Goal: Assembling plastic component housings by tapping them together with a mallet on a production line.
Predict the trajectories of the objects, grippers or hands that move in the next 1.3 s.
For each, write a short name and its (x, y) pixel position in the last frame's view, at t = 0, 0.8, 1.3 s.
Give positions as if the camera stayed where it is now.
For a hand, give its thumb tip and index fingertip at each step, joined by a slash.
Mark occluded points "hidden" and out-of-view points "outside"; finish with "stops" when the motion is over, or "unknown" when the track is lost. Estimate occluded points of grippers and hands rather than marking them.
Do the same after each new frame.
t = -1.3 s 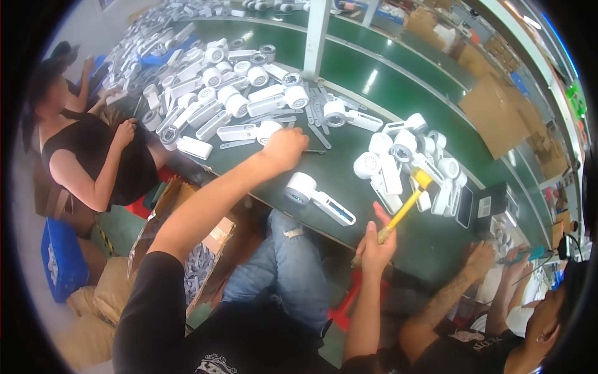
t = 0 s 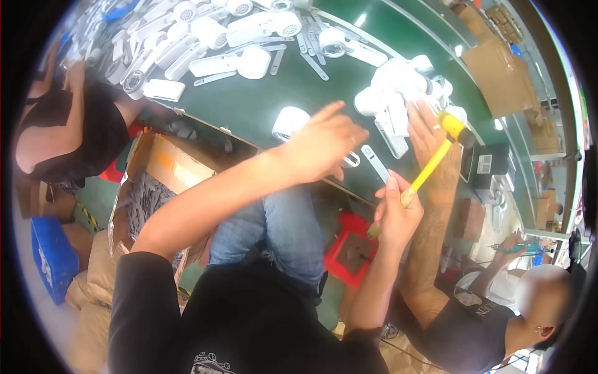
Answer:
yellow mallet: (426, 171) (369, 133) (340, 140)
flat gray plastic cover strip: (376, 164) (338, 151) (331, 151)
left hand: (341, 167)/(361, 139) (321, 150)/(320, 140) (316, 152)/(321, 140)
right hand: (392, 179)/(390, 171) (353, 159)/(357, 149) (345, 168)/(345, 150)

